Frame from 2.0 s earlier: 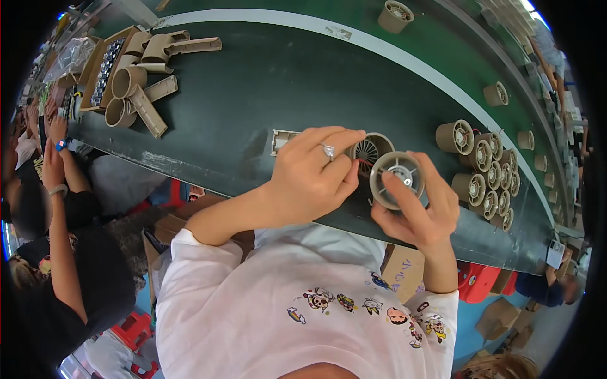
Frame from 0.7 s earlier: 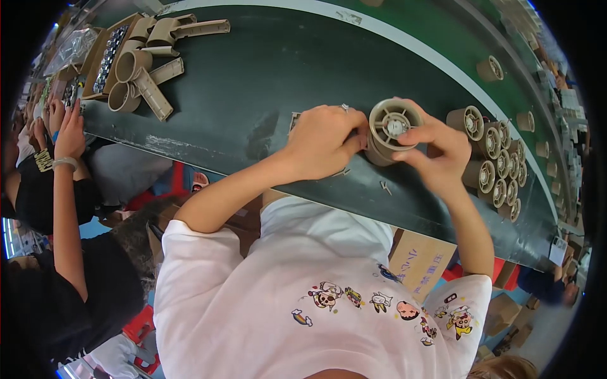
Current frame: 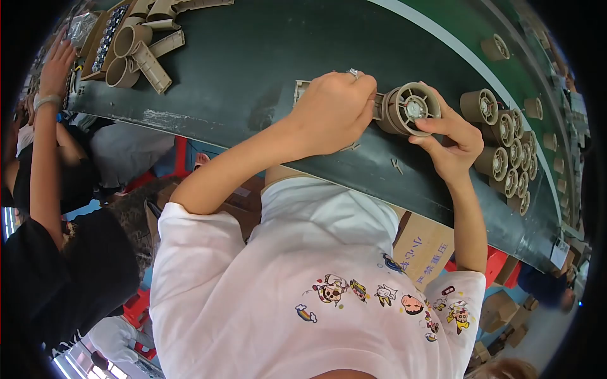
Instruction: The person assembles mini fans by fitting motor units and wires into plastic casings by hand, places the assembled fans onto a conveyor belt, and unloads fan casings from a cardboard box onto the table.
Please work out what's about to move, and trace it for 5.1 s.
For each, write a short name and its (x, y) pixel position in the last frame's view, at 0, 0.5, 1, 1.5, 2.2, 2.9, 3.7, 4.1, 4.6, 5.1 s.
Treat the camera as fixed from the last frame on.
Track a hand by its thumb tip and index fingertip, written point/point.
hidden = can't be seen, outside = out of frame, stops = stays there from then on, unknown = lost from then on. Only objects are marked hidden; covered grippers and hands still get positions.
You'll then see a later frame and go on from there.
tan fan casing with handle: (377, 106) (363, 87) outside hidden hidden hidden hidden hidden hidden hidden
tan fan casing with handle: (185, 6) (185, 6) (185, 6) (179, 4) (282, 58) (357, 91) (344, 91) stops
round tan motor unit: (414, 108) (400, 88) hidden hidden hidden hidden hidden hidden hidden hidden
round tan motor unit: outside outside outside outside outside (466, 100) (503, 152) (502, 154) (497, 145) (464, 137)
left hand: (368, 103)/(367, 97) (328, 84)/(324, 80) outside (249, 11)/(228, 13) (261, 76)/(269, 56) (351, 108)/(370, 84) (411, 121)/(407, 141) (403, 140)/(410, 148) (415, 135)/(418, 152) (383, 132)/(380, 141)
right hand: (409, 138)/(417, 117) (403, 129)/(403, 108) (407, 133)/(416, 122) outside/(394, 9) outside (434, 105)/(452, 84) (431, 165)/(449, 127) (410, 163)/(456, 142) (416, 173)/(465, 158) (415, 151)/(441, 139)

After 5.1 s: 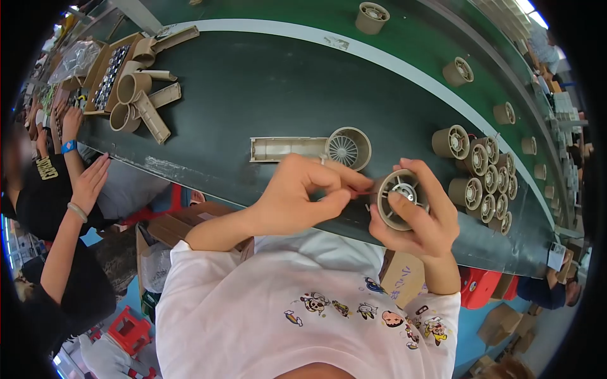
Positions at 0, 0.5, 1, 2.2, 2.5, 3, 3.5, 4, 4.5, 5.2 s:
tan fan casing with handle: (318, 149) (322, 151) (319, 151) (321, 151) (318, 153) (321, 153) (296, 133) outside stops
tan fan casing with handle: (163, 45) (163, 45) (163, 45) (163, 45) (163, 45) (163, 45) (163, 45) (163, 45) (165, 27) (287, 118)
round tan motor unit: (400, 199) (382, 160) (336, 148) (354, 148) (349, 148) (346, 152) (323, 126) outside outside outside
round tan motor unit: (372, 18) (372, 18) (372, 18) (372, 18) (372, 18) (372, 18) (372, 18) (372, 18) (372, 18) (306, 37)
left hand: (345, 191)/(343, 198) (311, 166)/(308, 141) (324, 164)/(326, 154) (322, 153)/(320, 149) (321, 153)/(315, 150) (302, 152)/(299, 149) (270, 134)/(265, 132) outside outside (246, 127)/(248, 134)
right hand: (376, 202)/(395, 192) (374, 166)/(384, 156) (342, 169)/(350, 149) (367, 172)/(371, 157) (368, 170)/(369, 155) (359, 176)/(365, 160) (345, 155)/(342, 134) (341, 148)/(334, 123) (321, 104)/(320, 88) (322, 54)/(316, 37)

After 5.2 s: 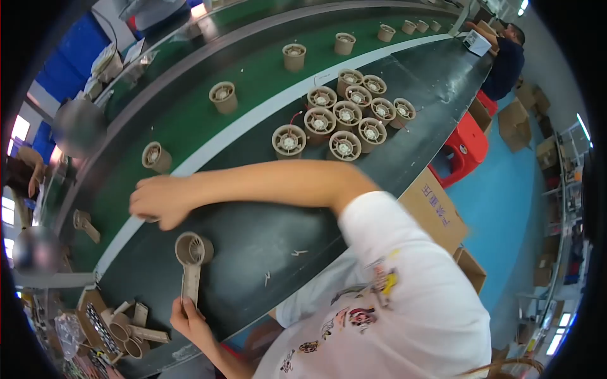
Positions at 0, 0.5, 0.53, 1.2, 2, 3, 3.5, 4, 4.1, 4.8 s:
tan fan casing with handle: (193, 270) (214, 260) (215, 258) (215, 257) (215, 257) (212, 258) (216, 263) (217, 269) (217, 271) (215, 280)
round tan motor unit: (150, 210) (268, 210) (269, 208) (270, 261) (272, 274) (200, 251) (200, 263) (201, 264) (209, 262) (218, 272)
left hand: (184, 296)/(191, 296) (201, 284)/(198, 275) (200, 285)/(198, 276) (262, 264)/(261, 262) (259, 281)/(267, 270) (223, 268)/(203, 256) (225, 256)/(220, 255) (221, 259)/(221, 255) (222, 260)/(221, 256) (213, 278)/(209, 280)
right hand: (161, 219)/(147, 215) (276, 226)/(256, 189) (276, 225)/(261, 185) (289, 264)/(257, 245) (296, 271)/(279, 265) (228, 237)/(211, 234) (227, 246)/(209, 240) (232, 253)/(214, 243) (238, 253)/(220, 243) (254, 256)/(239, 246)

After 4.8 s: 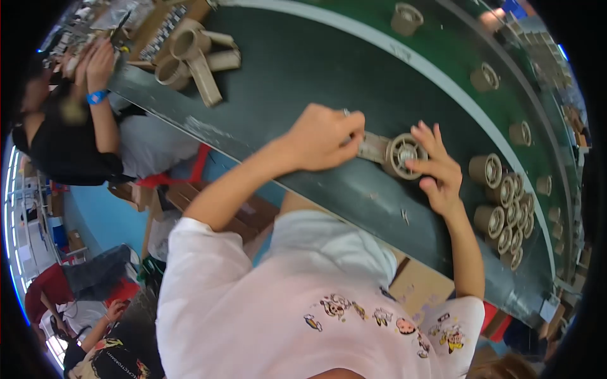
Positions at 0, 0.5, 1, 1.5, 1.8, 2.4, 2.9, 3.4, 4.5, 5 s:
tan fan casing with handle: (381, 150) outside outside stops
tan fan casing with handle: (197, 63) (197, 63) (197, 63) (197, 63) (198, 60) (379, 159) (402, 166) stops
round tan motor unit: (407, 155) outside outside stops
round tan motor unit: (361, 9) (361, 9) outside (393, 149) (406, 150) (448, 184) (439, 210) (446, 218) (457, 190) (426, 171)
left hand: (355, 140)/(351, 134) outside outside (326, 109)/(310, 63) (223, 79)/(186, 65) (344, 163)/(377, 141) (418, 212)/(423, 199) (428, 197)/(438, 196) (390, 179)/(393, 154) (395, 176)/(403, 162)
right hand: (417, 184)/(407, 160) (408, 183)/(409, 155) (415, 174)/(426, 156) (383, 160)/(399, 132) (397, 167)/(405, 137) (443, 202)/(478, 170) (428, 224)/(466, 206) (431, 228)/(456, 218) (446, 194)/(459, 184) (423, 186)/(432, 175)

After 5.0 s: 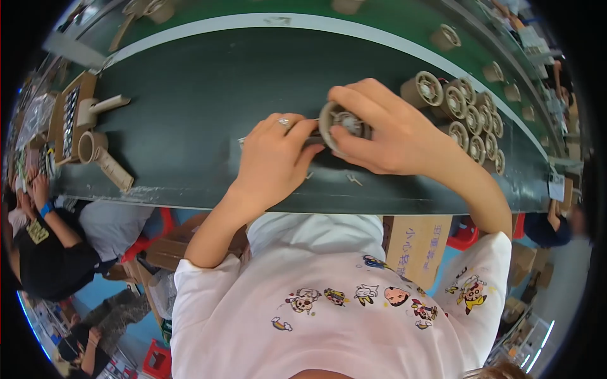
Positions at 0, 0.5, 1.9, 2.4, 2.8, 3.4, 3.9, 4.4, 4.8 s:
tan fan casing with handle: (313, 138) (310, 145) (313, 148) (261, 117) outside outside stops
round tan motor unit: (345, 126) (338, 121) (340, 145) (291, 96) outside outside stops
round tan motor unit: (158, 9) (158, 9) (158, 9) (158, 9) (158, 9) (113, 23) (166, 57) (406, 107) (406, 107)
left hand: (314, 148)/(314, 131) (309, 143)/(308, 139) (289, 152)/(282, 148) (237, 122)/(230, 122) outside (122, 25)/(120, 18) (206, 71)/(192, 56) (329, 121)/(322, 45) (127, 163)/(85, 163)
right hand: (344, 145)/(344, 130) (341, 156)/(334, 130) (354, 165)/(343, 147) (317, 124)/(301, 104) (307, 131)/(292, 112) (218, 34)/(204, 7) (189, 0)/outside (432, 134)/(420, 73) (221, 4)/outside

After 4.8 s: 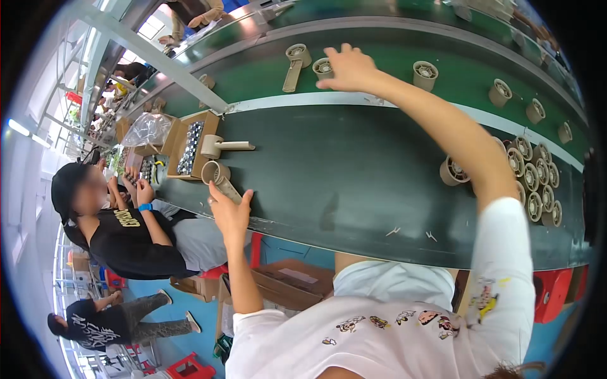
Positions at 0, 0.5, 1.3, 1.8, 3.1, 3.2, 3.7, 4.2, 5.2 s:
tan fan casing with handle: (224, 185) (308, 188) (368, 205) (384, 197) stops
round tan motor unit: (324, 69) (385, 151) (446, 192) (441, 222) (434, 223) (434, 225) (427, 195) (403, 193) (401, 193)
left hand: (245, 192)/(209, 182) (289, 210)/(297, 169) (345, 218)/(369, 195) (403, 231)/(405, 209) (399, 228)/(399, 247) (400, 227)/(400, 246) (383, 211)/(377, 191) (389, 211)/(389, 197) (382, 203)/(382, 200)
right hand: (325, 86)/(331, 59) (394, 160)/(383, 161) (433, 206)/(432, 173) (421, 236)/(428, 204) (422, 240)/(425, 224) (423, 240)/(425, 224) (431, 209)/(425, 194) (417, 206)/(406, 194) (412, 218)/(414, 204)

